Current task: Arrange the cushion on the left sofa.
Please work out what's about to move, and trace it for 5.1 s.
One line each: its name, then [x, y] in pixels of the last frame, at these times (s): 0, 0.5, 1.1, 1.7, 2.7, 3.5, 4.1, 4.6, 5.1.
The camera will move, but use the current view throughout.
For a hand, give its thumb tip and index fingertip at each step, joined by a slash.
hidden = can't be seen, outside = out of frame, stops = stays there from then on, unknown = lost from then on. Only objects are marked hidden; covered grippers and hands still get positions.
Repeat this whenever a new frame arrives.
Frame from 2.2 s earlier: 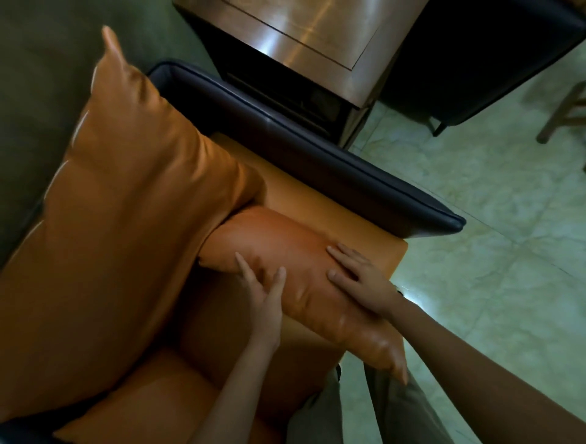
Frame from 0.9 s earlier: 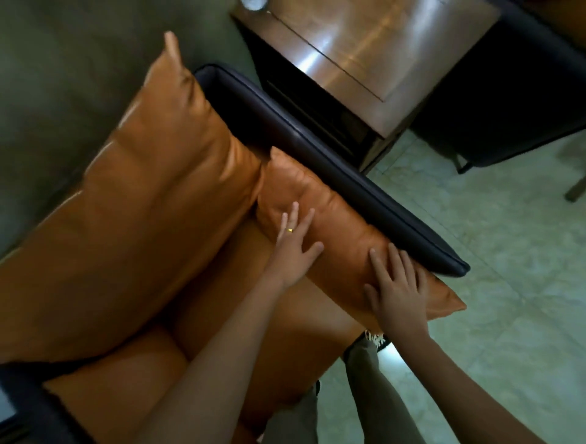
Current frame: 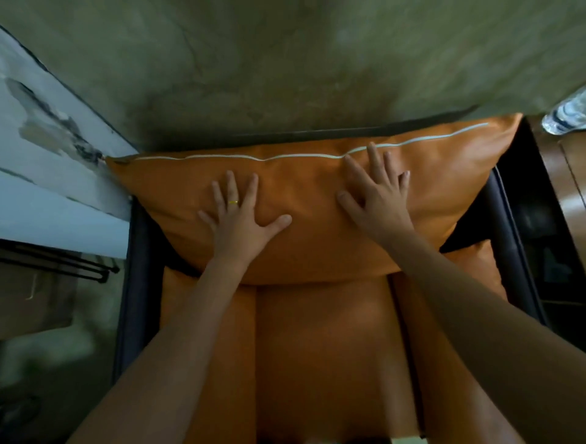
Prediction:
small orange leather cushion: [215, 362] [215, 362] [215, 362] [215, 362] [215, 362] [215, 362] [215, 362] [215, 362] [193, 400]
large orange zippered cushion: [307, 206] [319, 207] [312, 210] [312, 214] [323, 204] [313, 206] [162, 357] stops
left hand: [287, 214]/[252, 176] [293, 186]/[281, 163] [228, 169]/[206, 161] [208, 167]/[183, 158] [306, 267]/[290, 232] [282, 262]/[269, 211] [279, 314]/[254, 273] outside outside
right hand: [341, 193]/[347, 159] [369, 182]/[371, 157] [400, 161]/[414, 146] [428, 148]/[438, 135] [353, 264]/[372, 230] [339, 246]/[352, 200] [337, 281]/[340, 239] [209, 412]/[186, 398] [176, 384]/[162, 355]

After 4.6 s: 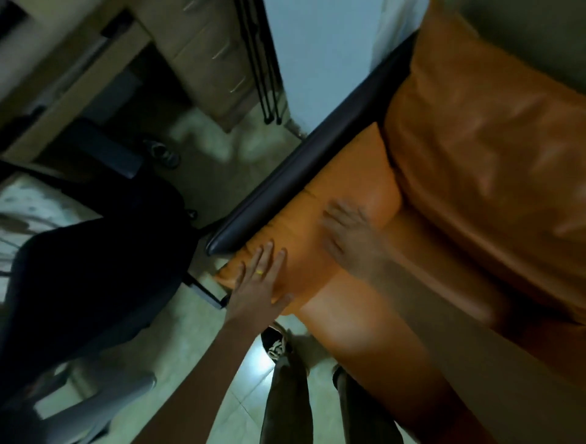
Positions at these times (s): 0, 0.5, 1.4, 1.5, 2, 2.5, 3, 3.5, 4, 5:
small orange leather cushion: [540, 394] [540, 394] [540, 394] [540, 394] [540, 394] [540, 394] [540, 394] [540, 394] [521, 416] [509, 409]
small orange leather cushion: [316, 224] [322, 229] [320, 226] [323, 225] [349, 210] [338, 205] [325, 192] stops
left hand: [295, 292]/[281, 247] [250, 288]/[233, 257] [268, 270]/[224, 264] [268, 265]/[215, 266] [305, 241]/[260, 239] [299, 238]/[250, 235] [417, 314]/[398, 271] outside/[568, 421] outside outside
right hand: [327, 241]/[319, 219] [319, 205]/[320, 180] [327, 186]/[341, 159] [328, 185]/[341, 159] [363, 169]/[365, 146] [367, 169]/[370, 149] [465, 304]/[486, 282] outside outside outside

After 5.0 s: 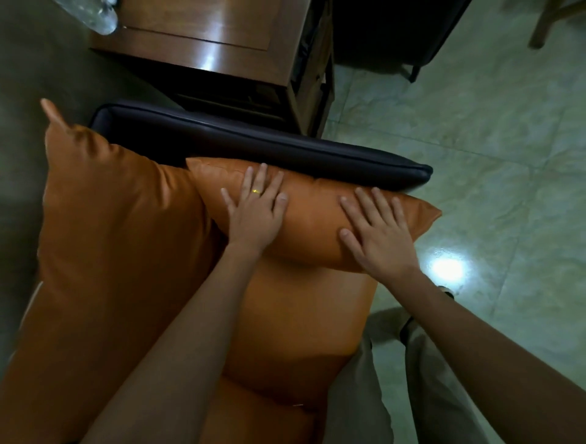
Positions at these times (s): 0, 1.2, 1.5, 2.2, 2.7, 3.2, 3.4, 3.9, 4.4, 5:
small orange leather cushion: [311, 218] [284, 214] [286, 213] [297, 198] stops
left hand: [280, 194]/[278, 173] [253, 189]/[237, 169] [258, 186]/[241, 170] [308, 250]/[272, 230] [408, 374]/[365, 368] outside outside [329, 419]/[303, 443] [344, 417]/outside [345, 352]/[320, 343]
right hand: [344, 228]/[349, 196] [320, 215]/[360, 183] [331, 219]/[367, 183] [364, 237]/[368, 203] [404, 341]/[378, 309] [404, 418]/[376, 391] [371, 409]/[345, 392] [337, 393]/[315, 386] [344, 390]/[320, 392] [353, 333]/[330, 327]

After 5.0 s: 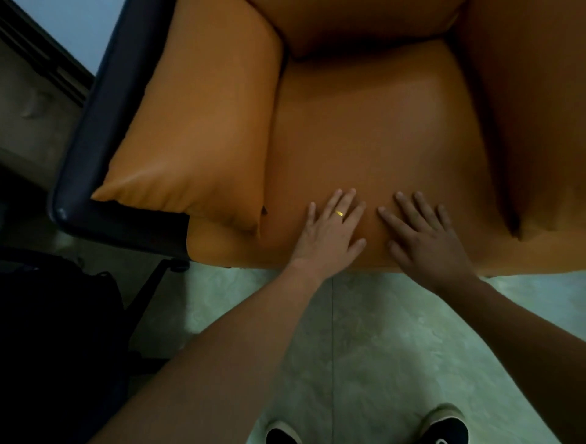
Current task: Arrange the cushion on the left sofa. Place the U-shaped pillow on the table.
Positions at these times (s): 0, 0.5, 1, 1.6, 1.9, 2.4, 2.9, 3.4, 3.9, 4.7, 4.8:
left hand: [362, 236]/[360, 200] [368, 234]/[367, 190] [364, 232]/[365, 192] [455, 252]/[479, 212] [457, 253]/[475, 209] [447, 243]/[481, 206] [574, 284]/[540, 233] unknown
right hand: [390, 241]/[384, 208] [390, 240]/[390, 205] [388, 241]/[386, 208] [560, 265]/outside [538, 234]/[574, 220] [565, 258]/[579, 235] outside unknown

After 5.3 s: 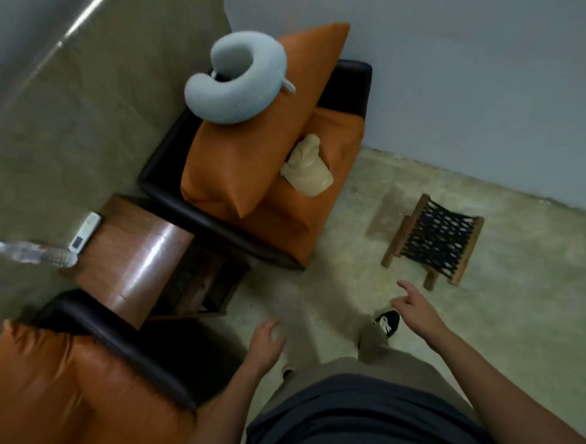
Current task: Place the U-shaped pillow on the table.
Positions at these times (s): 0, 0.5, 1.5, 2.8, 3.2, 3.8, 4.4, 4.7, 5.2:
light grey U-shaped pillow: [243, 84] [243, 84] [245, 88] [205, 269] [173, 258] [121, 252] [103, 262] stops
left hand: [285, 337]/[280, 321] [284, 230]/[277, 223] [227, 73]/[193, 82] [178, 296]/[133, 316] [138, 276]/[90, 287] [88, 267]/[56, 273] [79, 276]/[56, 281] [77, 273]/[53, 280] [80, 271]/[52, 278]
right hand: [393, 300]/[397, 282] [351, 203]/[352, 195] [248, 49]/[240, 32] [195, 238]/[170, 208] [172, 231]/[155, 201] [122, 229]/[118, 200] [101, 245]/[99, 222] [96, 244]/[94, 221] [107, 243]/[105, 221]

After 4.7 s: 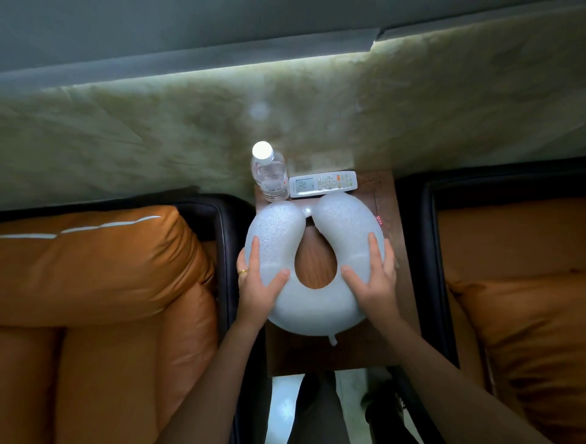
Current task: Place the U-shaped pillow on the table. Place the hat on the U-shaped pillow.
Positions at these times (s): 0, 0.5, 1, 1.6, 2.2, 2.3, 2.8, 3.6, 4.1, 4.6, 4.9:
left hand: [290, 270]/[257, 236] [292, 265]/[259, 233] [286, 291]/[261, 258] outside outside outside outside outside outside outside outside
right hand: [345, 268]/[372, 232] [347, 263]/[373, 232] [399, 303]/[411, 274] outside outside outside outside outside outside outside outside

